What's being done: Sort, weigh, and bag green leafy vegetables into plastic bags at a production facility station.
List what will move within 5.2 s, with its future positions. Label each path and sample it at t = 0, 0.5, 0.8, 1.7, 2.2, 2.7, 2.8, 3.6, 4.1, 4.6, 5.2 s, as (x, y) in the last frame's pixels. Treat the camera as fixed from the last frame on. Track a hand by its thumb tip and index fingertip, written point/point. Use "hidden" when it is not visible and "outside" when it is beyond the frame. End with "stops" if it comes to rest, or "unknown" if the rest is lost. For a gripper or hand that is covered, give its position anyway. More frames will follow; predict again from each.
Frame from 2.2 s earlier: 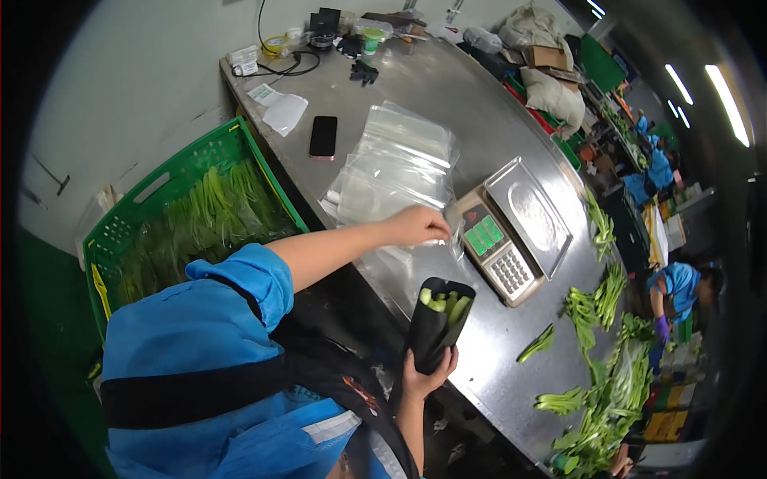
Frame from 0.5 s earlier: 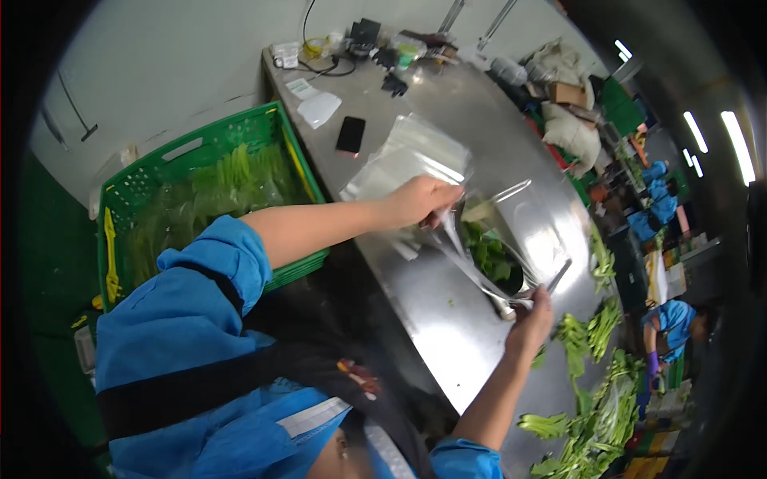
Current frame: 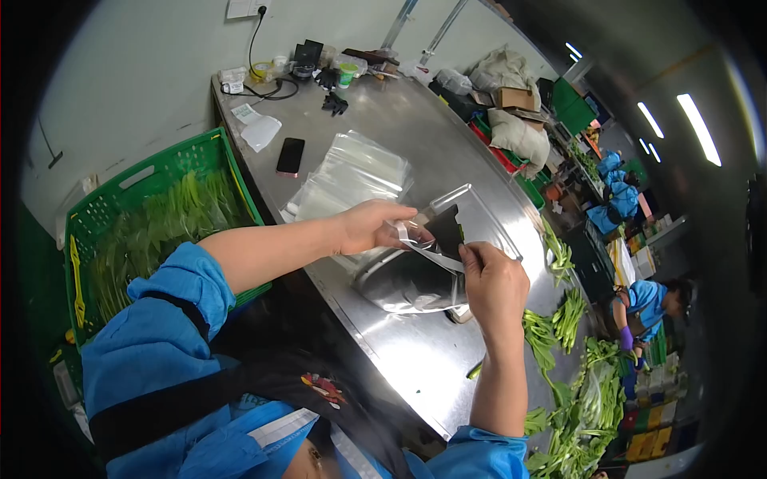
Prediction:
black plastic sheet: (413, 269) (614, 233) (506, 250) (501, 258) stops
clear plastic bag: (410, 273) (444, 265) (453, 265) (364, 306) (360, 325) (394, 311) (418, 307) (408, 344) (412, 350) (402, 356) (402, 357)
bunch of leafy greens: (425, 252) (428, 267) (432, 269) (394, 289) (371, 297) (396, 315) (415, 322) (411, 351) (420, 359) (405, 359) (406, 359)
left hand: (414, 205)/(425, 225) (446, 191)/(451, 217) (421, 196)/(433, 228) (283, 307)/(294, 331) (352, 352)/(352, 358) (410, 161)/(433, 188) (360, 185)/(385, 201) (329, 325)/(329, 322) (429, 378)/(438, 375) (443, 386)/(446, 383) (445, 377)/(444, 374)
right hand: (467, 247)/(473, 255) (687, 353)/(694, 362) (491, 323)/(514, 304) (450, 298)/(453, 291) (397, 376)/(422, 364) (415, 363)/(419, 352) (447, 366)/(445, 358) (348, 330)/(360, 306) (375, 351)/(387, 327) (445, 388)/(448, 388) (449, 384)/(446, 385)

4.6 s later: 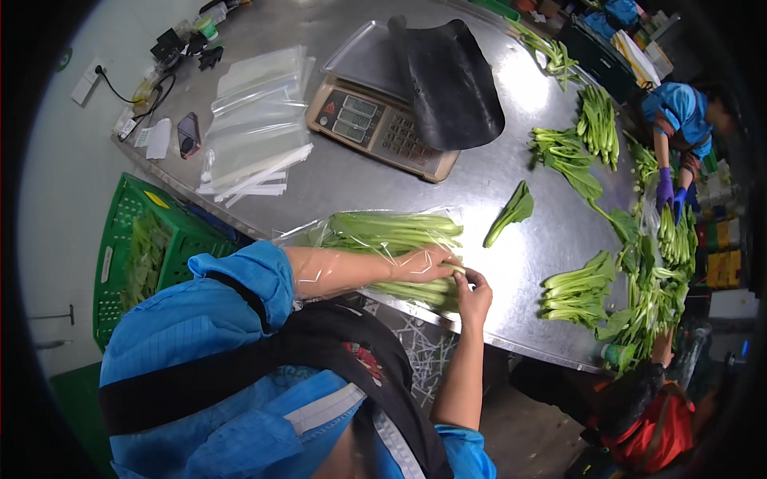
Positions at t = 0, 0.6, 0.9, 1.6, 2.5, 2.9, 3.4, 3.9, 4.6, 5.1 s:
clear plastic bag: (381, 257) (382, 259) (372, 253) (379, 269) (302, 254) (279, 257) (327, 254) (340, 254) (236, 271) (251, 286)
bunch of leafy greens: (398, 254) (399, 253) (395, 251) (401, 258) (378, 255) (381, 268) (388, 246) (389, 242) (331, 192) (320, 215)
single leafy stalk: (509, 213) (509, 213) (509, 213) (487, 234) (244, 227) hidden hidden hidden hidden hidden
left hand: (451, 274)/(457, 267) (451, 260)/(451, 255) (395, 258)/(401, 252) (514, 194)/(565, 186) (243, 230)/(244, 224) (364, 212)/(376, 208) (271, 274)/(290, 267) (289, 267)/(300, 258) (229, 302)/(225, 303) (279, 320)/(290, 324)
right hand: (457, 273)/(464, 270) (459, 267)/(459, 268) (468, 270)/(466, 270) (479, 256)/(489, 246) (286, 209)/(272, 215) (258, 209)/(253, 211) (411, 185)/(409, 175) (370, 205)/(370, 202) (431, 216)/(427, 207) (283, 339)/(280, 330)

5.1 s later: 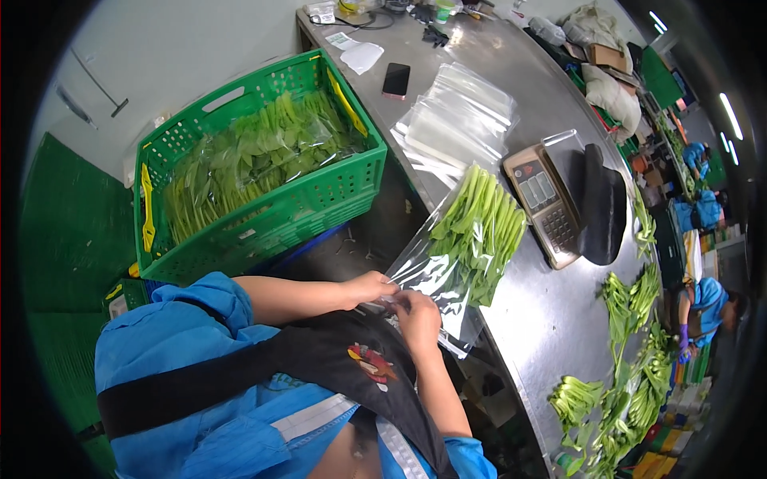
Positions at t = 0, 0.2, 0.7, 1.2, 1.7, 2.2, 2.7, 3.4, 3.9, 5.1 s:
clear plastic bag: (461, 251) (458, 254) (460, 255) (457, 249) (479, 237) (483, 238) (336, 103) (257, 131) (252, 141) hidden
bunch of leafy greens: (477, 234) (477, 232) (481, 233) (473, 233) (469, 239) (484, 237) (384, 111) (284, 135) (277, 148) hidden
left hand: (400, 288)/(402, 296) (398, 289)/(400, 298) (405, 287)/(407, 297) (392, 260)/(413, 245) (442, 237)/(448, 222) (488, 201)/(480, 201) (310, 165)/(310, 107) (267, 134)/(258, 122) (276, 159)/(274, 143) (548, 185)/(563, 184)
right hand: (397, 306)/(402, 296) (395, 307)/(398, 296) (408, 301)/(409, 295) (465, 344)/(477, 326) (491, 286)/(511, 278) (497, 251)/(497, 241) (377, 118)/(376, 102) (288, 147)/(291, 140) (294, 158)/(295, 147) (567, 382)/(562, 412)

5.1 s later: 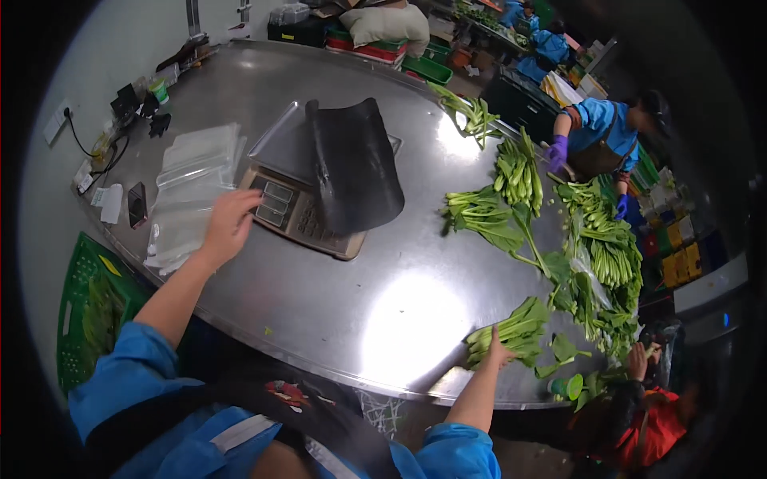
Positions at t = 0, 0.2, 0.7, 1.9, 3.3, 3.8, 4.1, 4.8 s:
black plastic sheet: (355, 165) (351, 164) (340, 170) stops
bunch of leafy greens: (509, 333) (507, 321) (489, 314) (495, 311) (498, 275) (498, 275) (479, 313) (482, 319)
bunch of leafy greens: (483, 218) (483, 218) (483, 218) (483, 218) (480, 201) (427, 280) (439, 278) (508, 331)
left hand: (242, 213)/(254, 197) (292, 181)/(317, 175) (418, 272)/(429, 260) (464, 291)/(479, 275) (234, 267)/(238, 246) (411, 323)/(417, 308) (443, 305)/(444, 302) (457, 354)/(460, 351)
right hand: (490, 329)/(515, 353) (479, 336)/(517, 332) (457, 340)/(491, 329) (466, 327)/(491, 324) (464, 215)/(486, 202) (405, 325)/(441, 301) (477, 335)/(503, 330) (511, 398)/(533, 392)

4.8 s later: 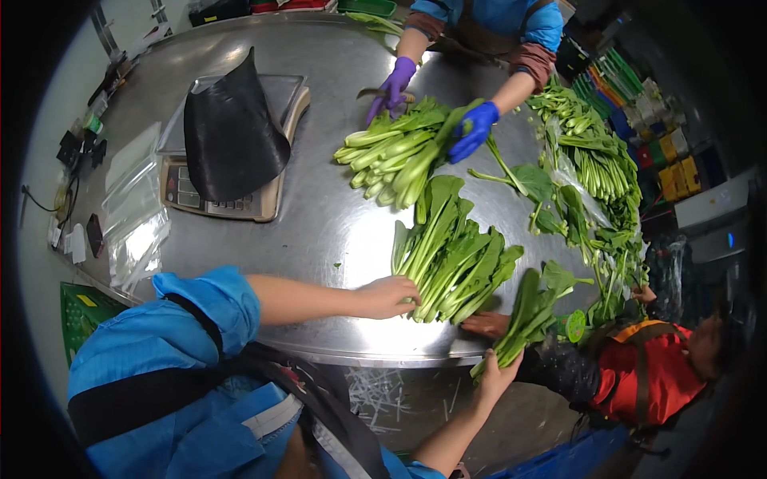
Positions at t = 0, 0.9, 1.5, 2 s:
bunch of leafy greens: (449, 257) (451, 260) (456, 274) (319, 263)
small bunch of leafy greens: (525, 317) (509, 322) stops
left hand: (412, 308)/(416, 303) (412, 267)/(403, 254) (415, 318)/(411, 288) (291, 308)/(295, 298)
right hand: (491, 353)/(518, 342) (471, 279)/(489, 287) (434, 311)/(435, 303) (403, 279)/(422, 271)

